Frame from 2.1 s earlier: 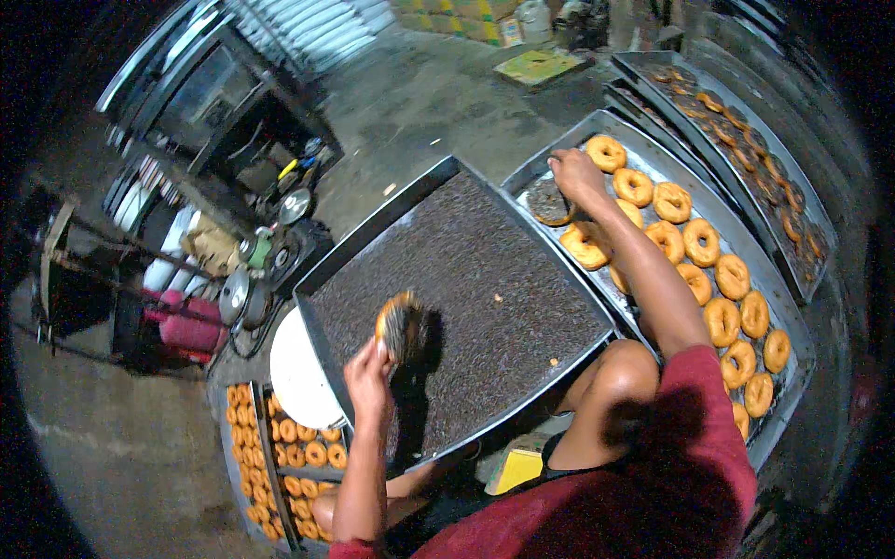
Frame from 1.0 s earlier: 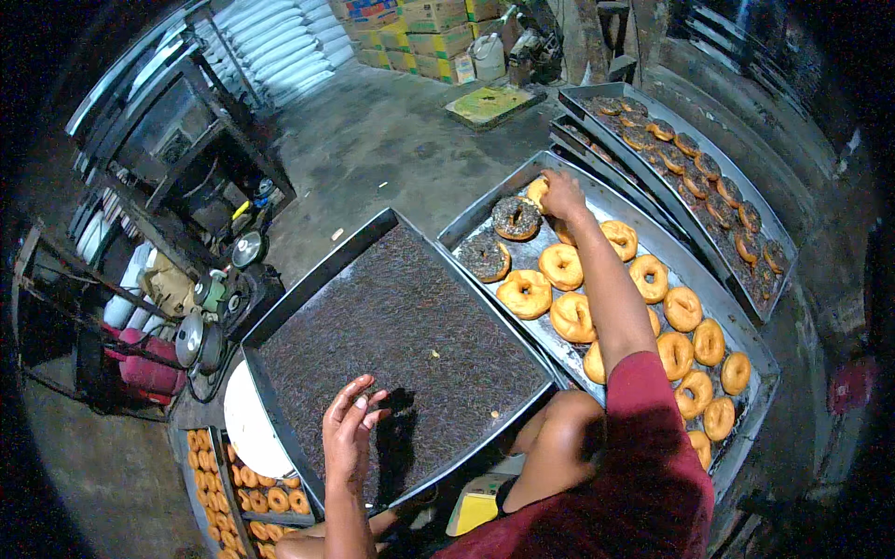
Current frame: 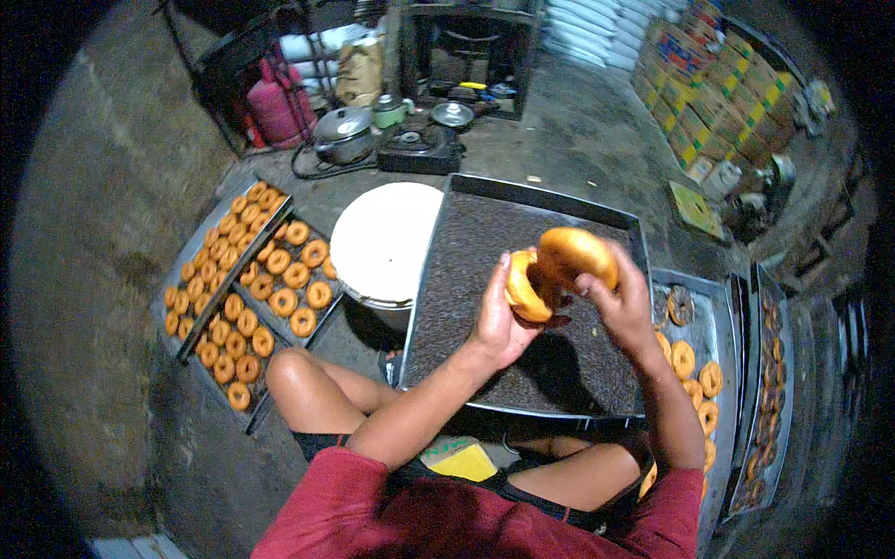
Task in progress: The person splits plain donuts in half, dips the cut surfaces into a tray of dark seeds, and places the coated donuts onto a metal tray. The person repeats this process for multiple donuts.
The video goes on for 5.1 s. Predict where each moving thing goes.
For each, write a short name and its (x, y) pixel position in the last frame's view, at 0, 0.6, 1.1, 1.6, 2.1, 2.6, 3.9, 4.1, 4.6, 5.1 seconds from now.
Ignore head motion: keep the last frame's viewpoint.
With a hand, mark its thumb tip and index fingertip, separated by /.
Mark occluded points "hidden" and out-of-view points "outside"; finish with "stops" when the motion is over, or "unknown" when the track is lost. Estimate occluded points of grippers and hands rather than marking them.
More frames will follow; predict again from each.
ring donut: (578, 257) (395, 222) (428, 186) (441, 237) (509, 242) (482, 304) (705, 315) stops
ring donut: (526, 285) (344, 257) (400, 248) (417, 231) (463, 251) (457, 326) (676, 312) (698, 336) (707, 351) (707, 351)
ring donut: (659, 354) (659, 354) (659, 354) (659, 354) (659, 354) (659, 354) (659, 354) (659, 354) (677, 356) (608, 289)
left hand: (500, 255)/(546, 255) (323, 251)/(328, 236) (400, 258)/(394, 238) (397, 222)/(420, 204) (464, 259)/(455, 222) (456, 347)/(454, 318) (668, 292)/(674, 296) (698, 317)/(700, 324) (670, 357)/(676, 338) (597, 268)/(608, 270)
right hand: (575, 280)/(585, 246) (393, 233)/(395, 206) (438, 182)/(429, 163) (445, 255)/(444, 201) (518, 245)/(515, 212) (492, 311)/(494, 299) (705, 314)/(695, 303) (717, 337)/(711, 326) (717, 360)/(718, 359) (684, 348)/(698, 346)

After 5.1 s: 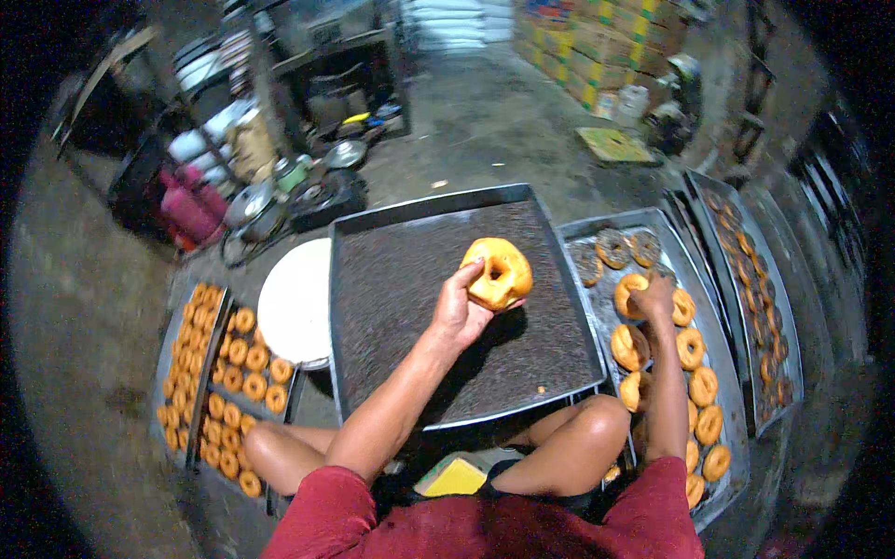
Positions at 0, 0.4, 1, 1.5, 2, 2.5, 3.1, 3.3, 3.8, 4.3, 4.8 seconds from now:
ring donut: (496, 273) (368, 286) (245, 374) (266, 323) (272, 313) (311, 313) (302, 302) (298, 300) (297, 323) (350, 319) (436, 351)
ring donut: (632, 295) (379, 282) (274, 316) (273, 277) (257, 333) (300, 331) (349, 292) (366, 283) (276, 328) (409, 332) (568, 260)
left hand: (478, 257)/(497, 252) (350, 279)/(381, 256) (230, 375)/(224, 364) (273, 325)/(261, 313) (259, 312)/(281, 292) (294, 306)/(312, 285) (307, 305)/(300, 286) (297, 288)/(297, 283) (282, 311)/(302, 294) (339, 320)/(340, 310) (427, 381)/(439, 366)
right hand: (631, 287)/(647, 278) (403, 305)/(400, 253) (279, 314)/(277, 303) (284, 260)/(279, 248) (287, 341)/(262, 308) (336, 337)/(312, 311) (369, 273)/(361, 253) (388, 263)/(380, 243) (314, 332)/(289, 308) (419, 333)/(415, 321) (582, 254)/(575, 249)

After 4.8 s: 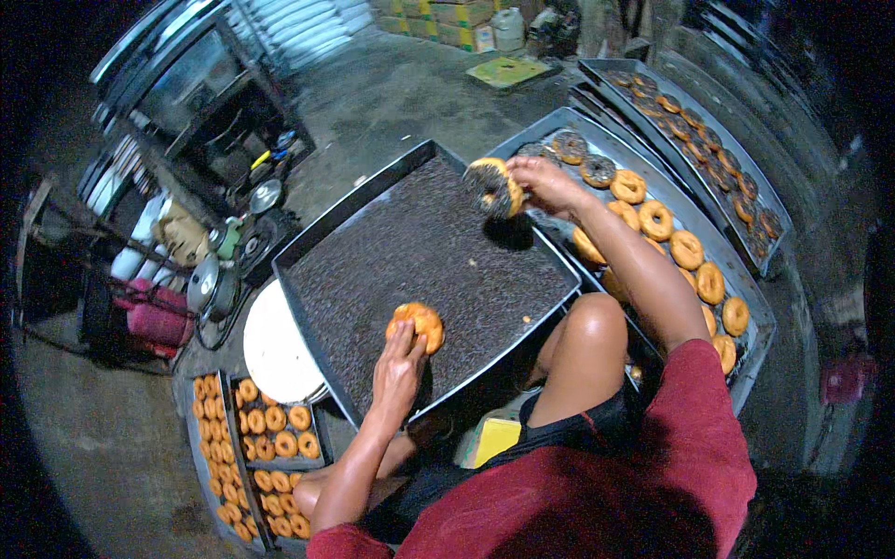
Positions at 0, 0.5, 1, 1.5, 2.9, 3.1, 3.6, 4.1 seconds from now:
ring donut: (415, 328) (386, 293) (536, 174) (577, 197) stops
ring donut: (492, 189) (565, 207) stops
ring donut: (628, 186) (628, 186) (628, 186) (619, 191) (347, 269) (255, 366) (272, 340) (245, 296)
ring donut: (622, 217) (622, 217) (622, 217) (622, 217) (411, 256) (315, 326) (261, 374) (286, 326)
left hand: (421, 360)/(424, 341) (359, 303)/(371, 293) (494, 176)/(502, 173) (424, 278)/(429, 266) (351, 289)/(354, 262) (276, 353)/(265, 328) (259, 379)/(240, 374) (273, 327)/(267, 316)
right hand: (507, 178)/(499, 177) (565, 179)/(564, 176) (567, 160)/(552, 155) (604, 178)/(608, 172) (394, 256)/(372, 207) (306, 352)/(278, 312) (281, 330)/(278, 315) (272, 266)/(272, 247)

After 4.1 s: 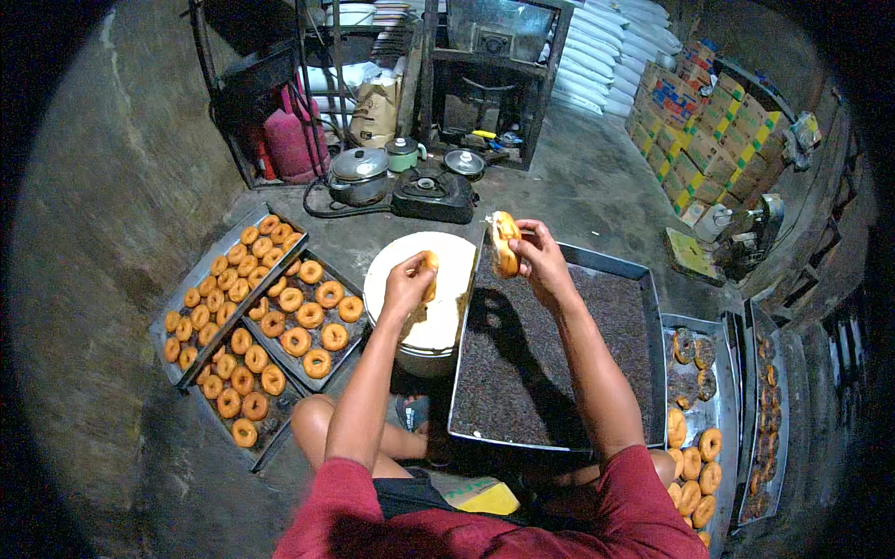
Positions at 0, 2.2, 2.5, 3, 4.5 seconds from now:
ring donut: (503, 243) (691, 422) stops
ring donut: (427, 275) (602, 315) (681, 347) (670, 432) hidden
ring donut: (675, 426) (675, 426) (673, 423) (734, 435) (558, 328)
ring donut: (723, 441) (723, 441) (723, 441) (722, 444) (514, 330)
left hand: (435, 270)/(432, 256) (560, 313)/(560, 305) (644, 315)/(641, 318) (670, 413)/(659, 414) (492, 314)/(516, 298)
right hand: (510, 239)/(515, 225) (706, 398)/(706, 403) (665, 419)/(670, 420) (721, 436)/(719, 436) (541, 349)/(542, 282)

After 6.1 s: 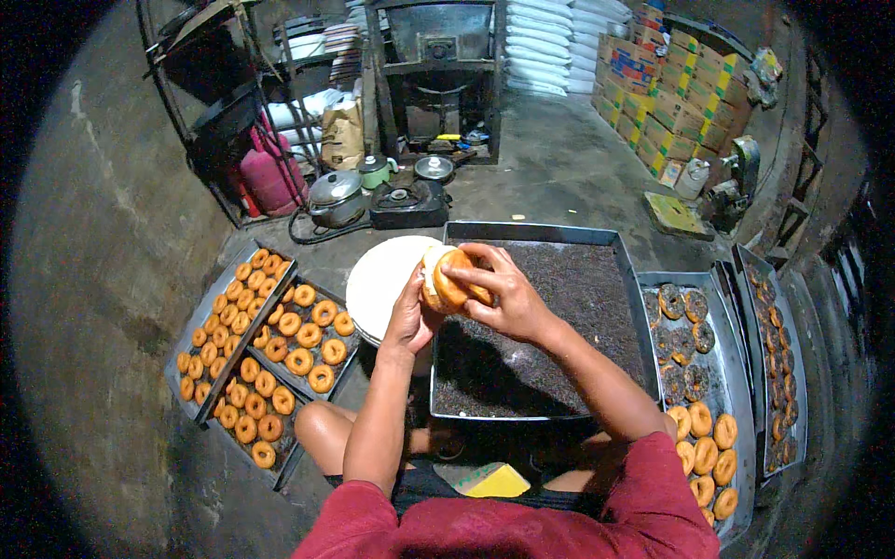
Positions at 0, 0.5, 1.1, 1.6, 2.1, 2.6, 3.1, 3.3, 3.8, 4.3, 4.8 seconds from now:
ring donut: (456, 277) (499, 278) (595, 271) (571, 317) (662, 335) (720, 369) (705, 367) (708, 366) (716, 364) stops
ring donut: (435, 278) (480, 292) (506, 292) (556, 252) (603, 268) (586, 264) (579, 279) (595, 271) (646, 316) (734, 399) (720, 396)
left hand: (423, 270)/(437, 253) (459, 274)/(483, 273) (509, 303)/(499, 271) (559, 263)/(548, 245) (596, 277)/(601, 263) (584, 276)/(588, 266) (574, 288)/(579, 276) (593, 264)/(596, 269) (627, 294)/(636, 304) (543, 261)/(533, 245) (585, 253)/(583, 238)
right hand: (473, 299)/(452, 264) (519, 304)/(494, 286) (597, 275)/(602, 262) (576, 330)/(574, 324) (677, 343)/(674, 338) (728, 368)/(724, 366) (720, 374)/(722, 374) (729, 349)/(731, 338) (672, 318)/(662, 304) (743, 404)/(742, 396) (733, 401)/(730, 401)

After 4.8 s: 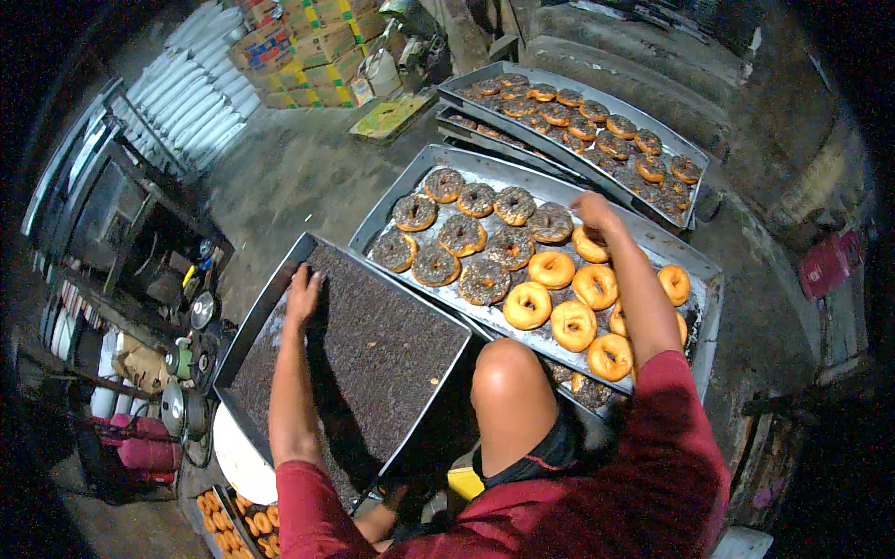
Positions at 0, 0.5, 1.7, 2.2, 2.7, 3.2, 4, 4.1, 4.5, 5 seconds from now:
ring donut: (592, 243) (581, 286) (228, 472) (267, 475) (205, 447) (232, 474) (268, 456) (260, 442) (253, 437) (240, 477)
ring donut: (596, 286) (596, 286) (325, 392) (255, 511) (278, 434) (262, 458) (271, 451) (259, 467) (261, 447) (247, 462)
left hand: (316, 275)/(307, 264) (279, 364)/(265, 365) (268, 440)/(267, 413) (238, 527)/(226, 525) (274, 444)/(257, 436) (229, 483)/(225, 452) (245, 474)/(248, 449) (237, 478)/(237, 458) (265, 445)/(249, 438) (234, 478)/(233, 450)
right hand: (575, 206)/(573, 208) (588, 276)/(587, 271) (272, 433)/(235, 414) (275, 471)/(264, 465) (215, 414)/(201, 402) (256, 471)/(225, 449) (294, 449)/(266, 441) (281, 431)/(260, 417) (263, 420)/(247, 400) (261, 481)/(232, 466)

